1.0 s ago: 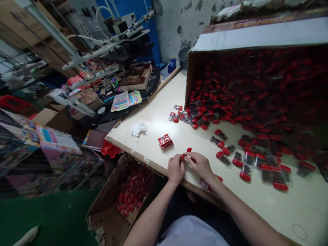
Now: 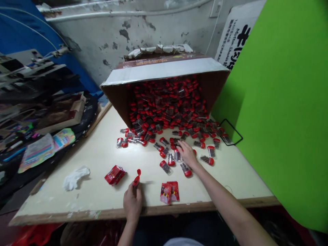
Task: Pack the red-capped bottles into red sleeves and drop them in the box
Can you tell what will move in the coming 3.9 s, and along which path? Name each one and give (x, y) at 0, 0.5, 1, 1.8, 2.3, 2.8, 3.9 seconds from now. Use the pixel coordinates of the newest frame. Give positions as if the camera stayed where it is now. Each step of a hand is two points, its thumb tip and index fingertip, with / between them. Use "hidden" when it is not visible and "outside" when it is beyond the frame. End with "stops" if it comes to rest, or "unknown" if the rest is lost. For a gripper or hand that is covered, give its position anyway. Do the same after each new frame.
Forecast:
right hand: (181, 146)/(180, 140) (199, 144)/(199, 139) (185, 142)/(185, 137) (193, 144)/(192, 142) (188, 140)/(190, 140) (188, 138)/(190, 137) (136, 184)/(135, 182)

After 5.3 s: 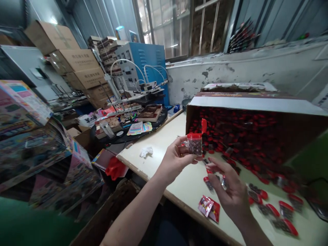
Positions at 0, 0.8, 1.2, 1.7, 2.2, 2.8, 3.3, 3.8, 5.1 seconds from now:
clear bottle with red flip cap: (195, 144) (201, 159) (205, 162) (202, 167) (206, 176) (244, 196) (228, 204) (207, 203) (203, 200)
red printed sleeve: (206, 206) (206, 206) (206, 206) (206, 206) (206, 206) (207, 205) (202, 197) (198, 188) (192, 192)
left hand: (201, 156)/(195, 138) (205, 165)/(203, 155) (207, 168)/(208, 164) (204, 172)/(205, 168) (211, 187)/(206, 171) (208, 208)/(204, 204) (204, 197)/(200, 202) (201, 188)/(202, 192) (191, 187)/(194, 189)
right hand: (211, 175)/(211, 160) (209, 154)/(212, 139) (203, 160)/(200, 152) (208, 164)/(202, 155) (211, 180)/(205, 179) (246, 198)/(242, 199) (231, 206)/(227, 207) (211, 206)/(208, 207) (207, 206)/(205, 206)

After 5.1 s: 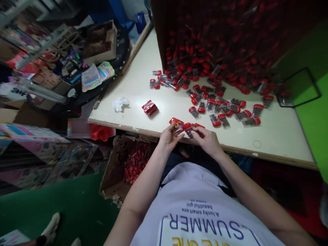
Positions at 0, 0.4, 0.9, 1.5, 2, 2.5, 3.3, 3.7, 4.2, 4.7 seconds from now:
clear bottle with red flip cap: (189, 130) (190, 132) (187, 133) (185, 133) (183, 132) (183, 131) (181, 133) (182, 130) (181, 133) (180, 132)
red printed sleeve: (177, 126) (175, 125) (179, 124) (179, 123) (179, 120) (179, 120) (177, 122) (178, 122) (177, 125) (178, 128)
left hand: (175, 123)/(179, 124) (173, 122)/(176, 123) (178, 122)/(181, 123) (186, 126)/(183, 122) (181, 121)/(186, 124) (180, 121)/(188, 126) (181, 123)/(185, 125) (180, 123)/(186, 128) (179, 124)/(184, 129) (182, 130)/(186, 135)
right hand: (193, 133)/(190, 133) (193, 135)/(191, 135) (191, 134)/(189, 137) (190, 134)/(187, 136) (188, 131)/(184, 134) (188, 129)/(184, 134) (187, 133)/(185, 136) (186, 129)/(184, 134) (185, 141)/(186, 127) (184, 136)/(185, 127)

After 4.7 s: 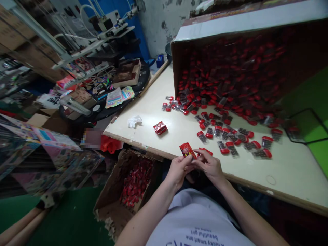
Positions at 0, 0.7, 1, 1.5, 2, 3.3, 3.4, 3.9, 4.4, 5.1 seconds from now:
clear bottle with red flip cap: (190, 156) (132, 177) hidden hidden hidden hidden hidden hidden hidden hidden
red printed sleeve: (188, 152) (132, 175) hidden hidden hidden hidden hidden hidden hidden hidden
clear bottle with red flip cap: (201, 137) (201, 137) (201, 137) (208, 135) (209, 152) (201, 151) (201, 152) (201, 152) (198, 154) (198, 156)
red printed sleeve: hidden (204, 155) (204, 155) (202, 154) (198, 151) (190, 143) (190, 144) (192, 144) (194, 146) (195, 151)
left hand: (192, 155)/(195, 159) (137, 170)/(133, 170) (192, 153)/(189, 154) (202, 153)/(202, 156) (198, 150)/(196, 155) (193, 144)/(194, 145) (194, 144)/(195, 146) (199, 147)/(200, 148) (199, 148)/(201, 152) (201, 154)/(203, 156)
right hand: (193, 160)/(194, 151) (228, 154)/(229, 151) (210, 147)/(212, 147) (207, 139)/(209, 139) (207, 155)/(211, 158) (200, 158)/(202, 157) (201, 157)/(202, 157) (200, 159)/(201, 158) (200, 158)/(201, 156) (201, 160)/(200, 149)

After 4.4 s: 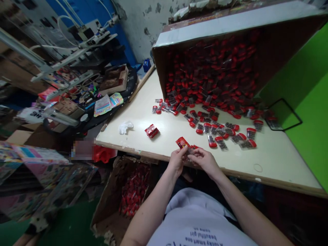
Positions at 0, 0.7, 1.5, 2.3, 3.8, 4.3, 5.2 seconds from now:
clear bottle with red flip cap: (212, 141) (212, 141) (212, 141) (206, 145) hidden (198, 146) (198, 142)
red printed sleeve: hidden hidden (195, 153) (194, 153) hidden (176, 137) (179, 137)
right hand: (189, 156)/(191, 154) (191, 158)/(190, 147) (216, 140)/(209, 137) (201, 145)/(206, 144) unknown

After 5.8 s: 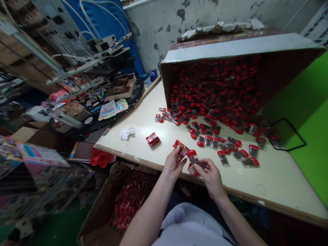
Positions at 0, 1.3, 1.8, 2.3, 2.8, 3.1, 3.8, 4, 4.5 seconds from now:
clear bottle with red flip cap: (193, 158) (191, 161) (188, 159) (187, 159) (184, 159) (183, 159) (181, 165) (182, 167) (140, 171)
red printed sleeve: (181, 150) (184, 151) (183, 150) (181, 150) (178, 151) (178, 151) (177, 158) (180, 161) (141, 168)
left hand: (180, 145)/(181, 148) (191, 154)/(189, 148) (186, 153)/(190, 155) (186, 154)/(190, 156) (182, 153)/(186, 155) (180, 153)/(186, 156) (178, 157)/(185, 160) (182, 160)/(186, 162) (147, 171)/(145, 169)
right hand: (195, 165)/(199, 163) (194, 166)/(195, 166) (191, 165)/(194, 163) (189, 166)/(191, 164) (186, 164)/(188, 162) (185, 164)/(187, 163) (183, 172)/(185, 160) (184, 170)/(187, 159) (218, 159)/(218, 158)

